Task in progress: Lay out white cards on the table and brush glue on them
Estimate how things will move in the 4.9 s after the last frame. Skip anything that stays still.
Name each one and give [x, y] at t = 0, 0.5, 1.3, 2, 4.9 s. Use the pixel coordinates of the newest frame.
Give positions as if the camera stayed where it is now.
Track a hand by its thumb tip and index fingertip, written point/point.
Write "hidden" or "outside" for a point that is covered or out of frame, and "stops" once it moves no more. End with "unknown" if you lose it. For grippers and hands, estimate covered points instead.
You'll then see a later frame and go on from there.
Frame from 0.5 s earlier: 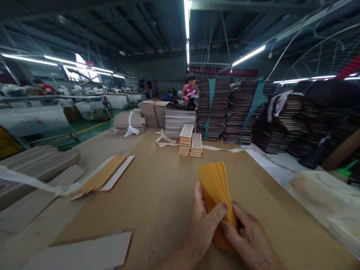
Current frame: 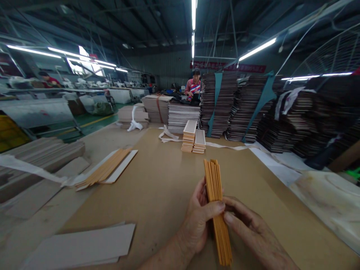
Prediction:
stack of yellow-backed white cards: [218, 211] [220, 217] [230, 234] [226, 233] hidden
white card with yellow back: hidden [230, 227] [277, 247] [260, 242] hidden
left hand: [225, 207]/[215, 180] [229, 216]/[224, 188] [236, 214]/[244, 218] [233, 225]/[238, 212] unknown
right hand: [225, 213]/[217, 201] [230, 223]/[223, 206] [282, 238]/[256, 227] [265, 235]/[245, 221] unknown

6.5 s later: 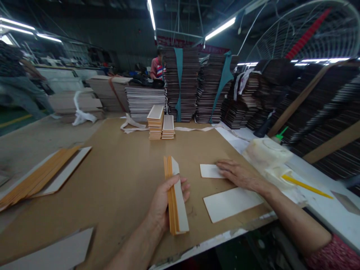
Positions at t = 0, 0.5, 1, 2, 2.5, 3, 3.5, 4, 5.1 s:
white card with yellow back: [218, 171] [219, 184] stops
white card with yellow back: hidden hidden [185, 194] [208, 162] [208, 166] stops
white card with yellow back: hidden hidden hidden hidden hidden [184, 193] [204, 143] [204, 152] [206, 155]
left hand: [179, 178]/[181, 178] [179, 176]/[182, 177] [178, 174]/[186, 174] [168, 170]/[174, 173] [175, 175]/[179, 173] [180, 174]/[181, 169] [171, 172]/[173, 171] [173, 173]/[175, 171] [177, 174]/[180, 172]
right hand: [222, 171]/[216, 165] [223, 181]/[215, 174] [201, 190]/[197, 188] [217, 169]/[211, 158] [212, 171]/[204, 160] [189, 201]/[183, 188] [211, 155]/[208, 143] [206, 155]/[203, 150] [198, 162]/[196, 153]

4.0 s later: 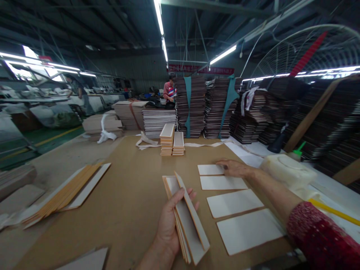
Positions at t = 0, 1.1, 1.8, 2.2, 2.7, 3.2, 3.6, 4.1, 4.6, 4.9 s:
stack of yellow-backed white cards: [187, 218] [187, 218] [187, 217] [187, 218] [186, 217] [180, 212] [180, 216] [181, 218] [180, 218] [179, 215]
white card with yellow back: hidden [195, 211] [208, 163] [207, 161] [209, 162] stops
left hand: [185, 191]/[186, 190] [188, 193]/[192, 191] [180, 191]/[181, 190] [181, 190]/[184, 191] [177, 186]/[184, 190] [159, 185]/[179, 184] [162, 184]/[178, 185] [165, 184]/[182, 189] [166, 184]/[182, 188] [166, 184]/[181, 186]
right hand: [217, 172]/[214, 166] [210, 180]/[207, 170] [209, 166]/[207, 172] [210, 163]/[208, 159] [214, 162]/[213, 159] [185, 188]/[184, 192] [210, 171]/[213, 170] [209, 178]/[209, 174] [208, 177]/[209, 175] [225, 175]/[224, 174]

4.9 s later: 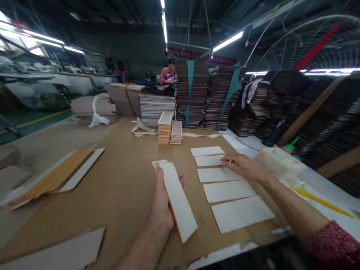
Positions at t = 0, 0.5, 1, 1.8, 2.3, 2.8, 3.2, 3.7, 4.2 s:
white card with yellow back: [242, 214] [241, 222] [238, 221] stops
right hand: [221, 165]/[220, 164] [240, 209]/[237, 212] [230, 194]/[225, 190] [228, 189]/[223, 186] [226, 185]/[220, 179] [219, 178]/[215, 173] [212, 164]/[210, 160] [211, 164]/[211, 160] [207, 156]/[206, 152]

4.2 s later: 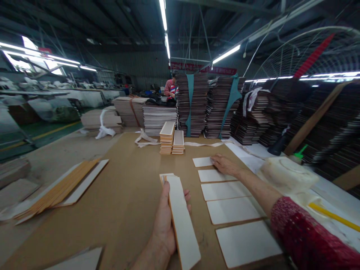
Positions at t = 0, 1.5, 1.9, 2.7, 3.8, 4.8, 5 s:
stack of yellow-backed white cards: [182, 221] [176, 214] [177, 215] [175, 214] [180, 215] [176, 206] [176, 205]
white card with yellow back: hidden hidden hidden [183, 212] [194, 208] [206, 153] [206, 154]
left hand: [171, 184]/[183, 188] [166, 184]/[172, 186] [166, 184]/[176, 186] [181, 187]/[177, 185] [176, 192]/[182, 186] [179, 205]/[178, 191] [179, 206]/[177, 191]
right hand: [210, 165]/[209, 161] [179, 224]/[175, 212] [179, 223]/[170, 212] [183, 215]/[171, 206] [192, 204]/[179, 201] [209, 155]/[208, 152] unknown

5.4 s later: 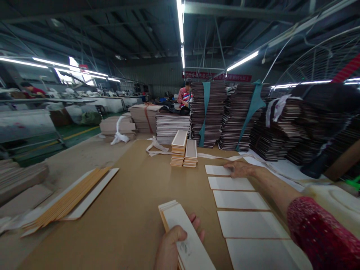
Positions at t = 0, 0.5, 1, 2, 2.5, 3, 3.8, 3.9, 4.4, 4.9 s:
stack of yellow-backed white cards: [186, 235] [191, 238] outside outside outside outside hidden outside outside outside
white card with a dark smudge: [188, 238] [194, 237] outside [189, 236] outside outside outside outside outside outside
left hand: [189, 235]/[188, 217] [187, 225]/[186, 209] [173, 235]/[172, 221] outside outside outside outside outside outside outside

